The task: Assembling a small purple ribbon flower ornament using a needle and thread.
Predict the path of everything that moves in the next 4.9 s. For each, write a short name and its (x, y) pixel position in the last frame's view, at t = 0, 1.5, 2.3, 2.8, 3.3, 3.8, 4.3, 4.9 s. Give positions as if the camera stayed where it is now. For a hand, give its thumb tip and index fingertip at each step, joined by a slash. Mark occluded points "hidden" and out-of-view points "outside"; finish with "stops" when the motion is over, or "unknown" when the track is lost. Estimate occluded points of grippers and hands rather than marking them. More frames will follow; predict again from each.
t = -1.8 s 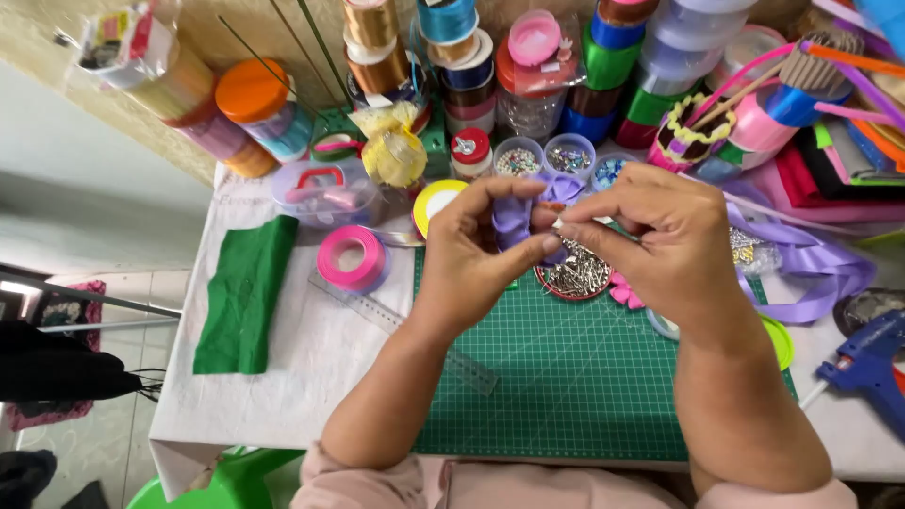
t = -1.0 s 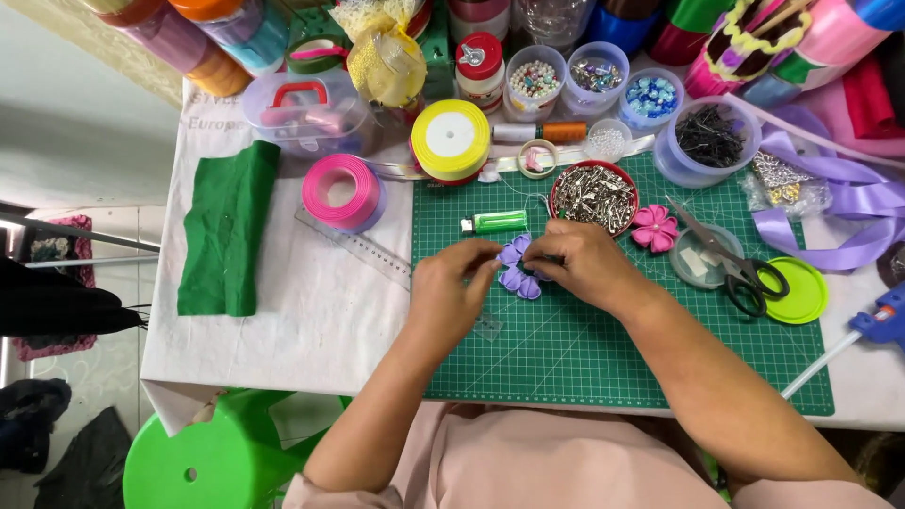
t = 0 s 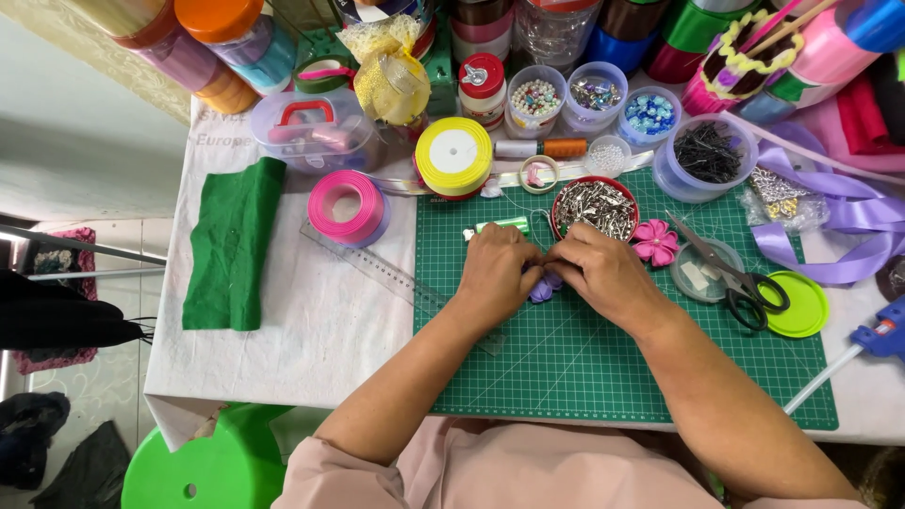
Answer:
purple ribbon flower: (544, 284) (513, 274) (528, 284) (533, 293) (529, 304) (540, 309) (533, 303) (523, 296)
left hand: (538, 268)/(538, 266) (511, 241)/(504, 246) (522, 252)/(514, 254) (529, 261)/(521, 262) (542, 277)/(535, 273) (550, 295)/(545, 291) (546, 285)/(539, 285) (540, 269)/(539, 274)
right hand: (552, 265)/(552, 262) (517, 278)/(524, 281) (537, 261)/(538, 266) (557, 272)/(560, 274) (544, 278)/(561, 281) (549, 274)/(557, 278) (551, 260)/(552, 266) (537, 260)/(535, 267)

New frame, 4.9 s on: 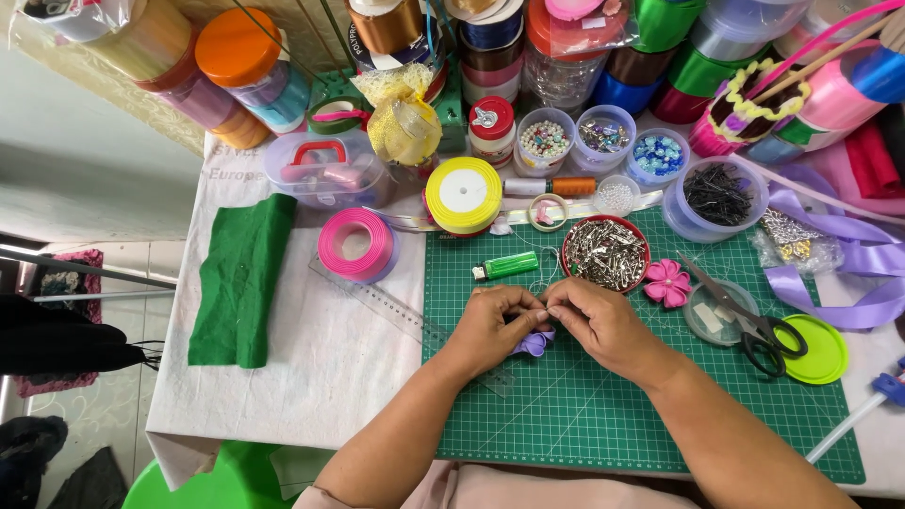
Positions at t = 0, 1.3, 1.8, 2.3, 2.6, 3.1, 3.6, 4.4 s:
purple ribbon flower: (534, 342) (535, 332) (545, 316) (550, 315) (542, 302) (544, 290) (528, 311) (531, 304)
left hand: (551, 315)/(551, 320) (537, 296)/(541, 306) (549, 317)/(547, 305) (555, 307)/(550, 303) (527, 286)/(519, 288) (514, 281)/(512, 285) (509, 278)/(510, 288) (494, 269)/(497, 277)
right hand: (549, 305)/(546, 312) (548, 295)/(541, 298) (557, 303)/(553, 313) (553, 298)/(551, 306) (565, 296)/(558, 297) (579, 292)/(569, 292) (561, 310)/(543, 313) (571, 300)/(560, 304)

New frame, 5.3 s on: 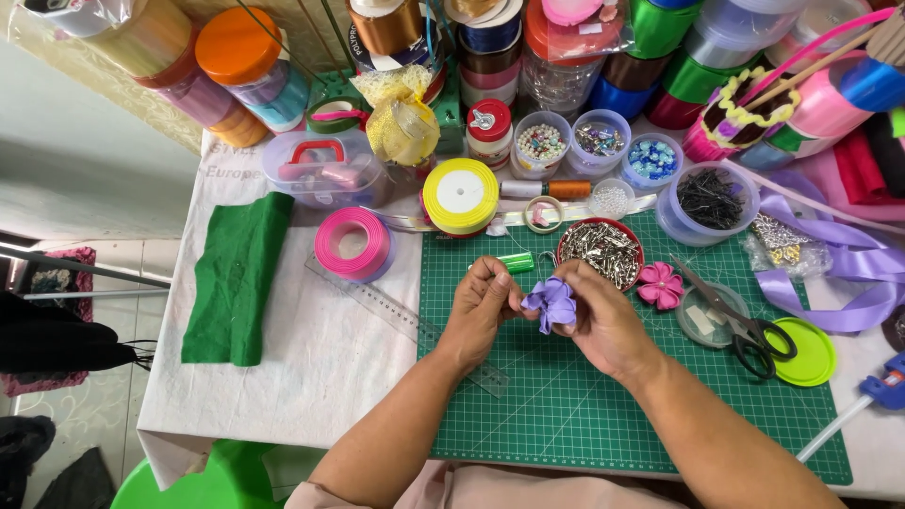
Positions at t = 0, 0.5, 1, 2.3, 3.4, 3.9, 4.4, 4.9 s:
purple ribbon flower: (550, 303) (551, 312) (539, 309) (533, 316) (532, 308) (529, 313) (518, 340) (529, 300)
left hand: (505, 272)/(509, 279) (516, 277)/(517, 284) (512, 279)/(509, 285) (509, 278)/(509, 285) (506, 274)/(506, 283) (508, 277)/(509, 283) (520, 291)/(514, 295) (494, 275)/(494, 252)
right hand: (567, 275)/(557, 281) (542, 297)/(540, 301) (535, 293)/(535, 301) (558, 288)/(570, 315) (560, 279)/(570, 304) (533, 319)/(523, 310) (510, 319)/(505, 317) (543, 296)/(539, 293)

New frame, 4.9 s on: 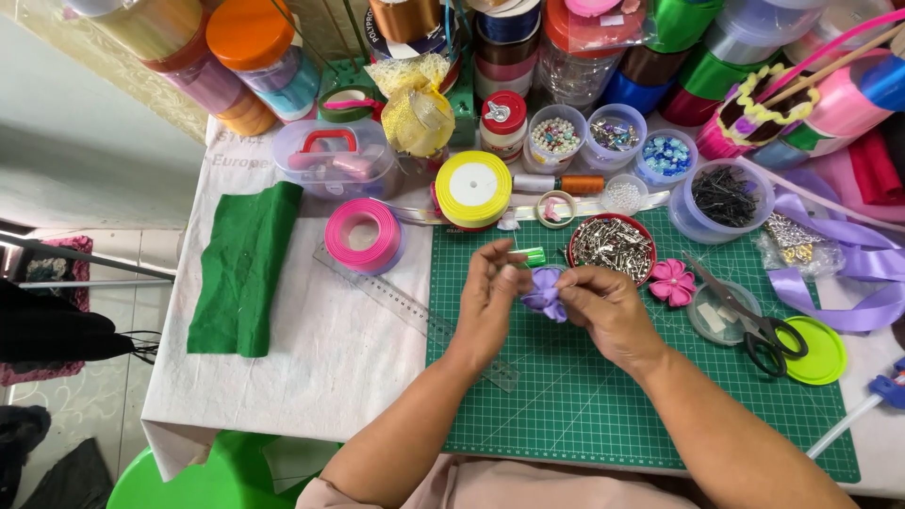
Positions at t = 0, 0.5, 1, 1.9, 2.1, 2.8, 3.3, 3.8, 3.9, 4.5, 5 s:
sewing needle with white thread: hidden (570, 284) (565, 282) (556, 282) (555, 287) (596, 251) (555, 284) (550, 292) (551, 290) (564, 269) (560, 270)
left hand: (510, 268)/(509, 245) (552, 293)/(549, 274) (549, 288)/(546, 267) (550, 306)/(543, 267) (550, 303)/(549, 284) (546, 307)/(539, 276) (539, 295)/(524, 259) (549, 302)/(535, 268) (550, 301)/(537, 273) (529, 280)/(521, 280) (544, 281)/(535, 264)
right hand: (558, 290)/(554, 287) (546, 297)/(544, 289) (537, 294)/(536, 284) (553, 287)/(554, 295) (555, 283)/(554, 295) (611, 249)/(604, 224) (565, 288)/(544, 305) (549, 294)/(546, 291) (549, 292)/(547, 292) (558, 274)/(553, 282) (554, 276)/(552, 283)

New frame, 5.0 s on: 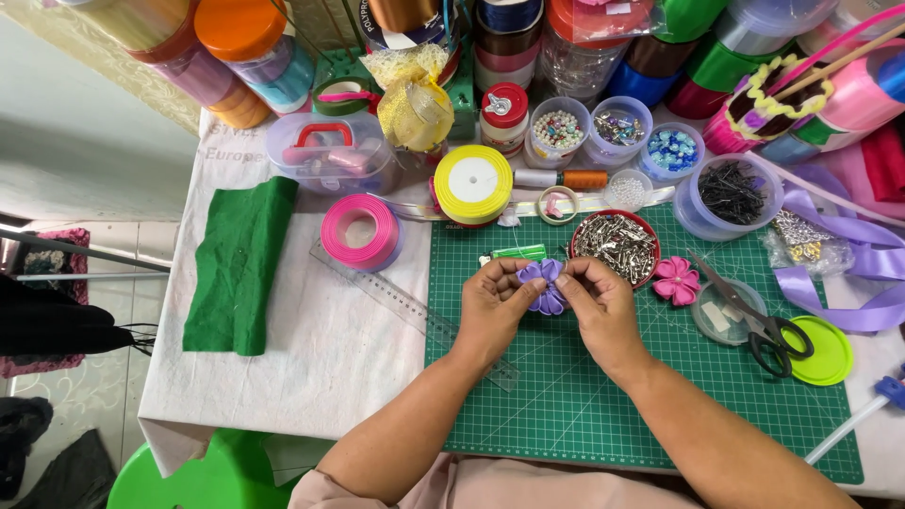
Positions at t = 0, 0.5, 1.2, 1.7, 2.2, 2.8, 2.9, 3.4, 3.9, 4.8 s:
purple ribbon flower: (544, 287) (540, 287) (543, 296) (540, 304) (538, 301) (548, 302) (550, 301) (551, 293) (542, 310) (543, 323)
left hand: (546, 280)/(537, 262) (548, 281)/(527, 251) (549, 294)/(522, 248) (541, 303)/(526, 252) (539, 301)/(517, 239) (547, 309)/(527, 240) (546, 313)/(529, 239) (547, 319)/(530, 246) (549, 294)/(541, 278) (556, 295)/(556, 296)
right hand: (557, 275)/(554, 282) (556, 276)/(557, 282) (558, 279)/(558, 289) (561, 282)/(564, 295) (561, 279)/(564, 289) (567, 275)/(570, 285) (570, 275)/(574, 283) (579, 268)/(579, 276) (561, 282)/(560, 290) (563, 275)/(555, 279)

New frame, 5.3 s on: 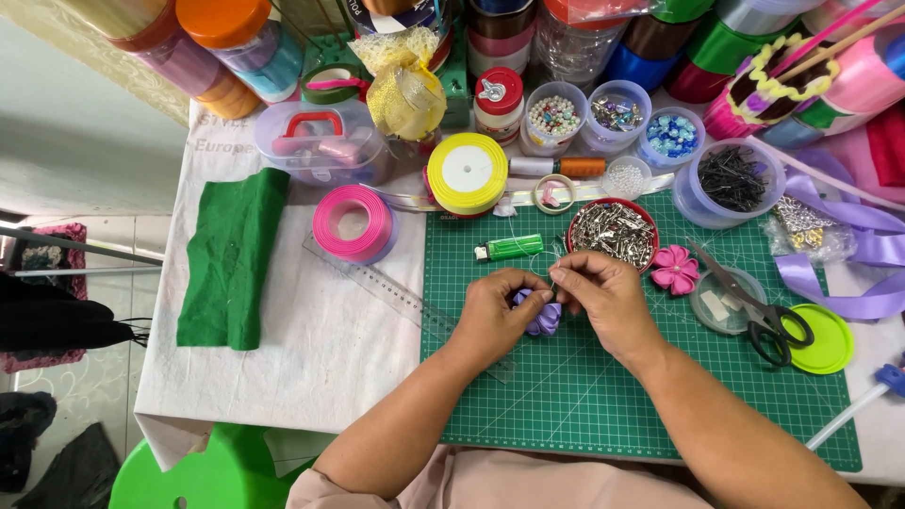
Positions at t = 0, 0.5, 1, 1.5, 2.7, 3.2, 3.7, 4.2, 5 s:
purple ribbon flower: (540, 314) (533, 310) (532, 318) (518, 322) (544, 341) (546, 318) (550, 300) stops
sewing needle with white thread: (553, 274) (551, 272) (567, 263) (544, 276) (570, 255) (543, 283) (557, 276) (558, 278) (558, 284)
left hand: (548, 294)/(550, 292) (540, 285)/(543, 284) (547, 288)/(547, 291) (538, 293)/(538, 296) (563, 316)/(559, 316) (547, 295)/(546, 298) (541, 278)/(542, 281) (531, 276)/(536, 287) (532, 269)/(531, 278)
right hand: (553, 273)/(549, 272) (555, 274)/(555, 272) (582, 268)/(575, 257) (557, 303)/(546, 272) (587, 262)/(567, 246) (546, 287)/(543, 283) (571, 259)/(569, 262) (566, 262)/(565, 268) (565, 263)/(565, 266)

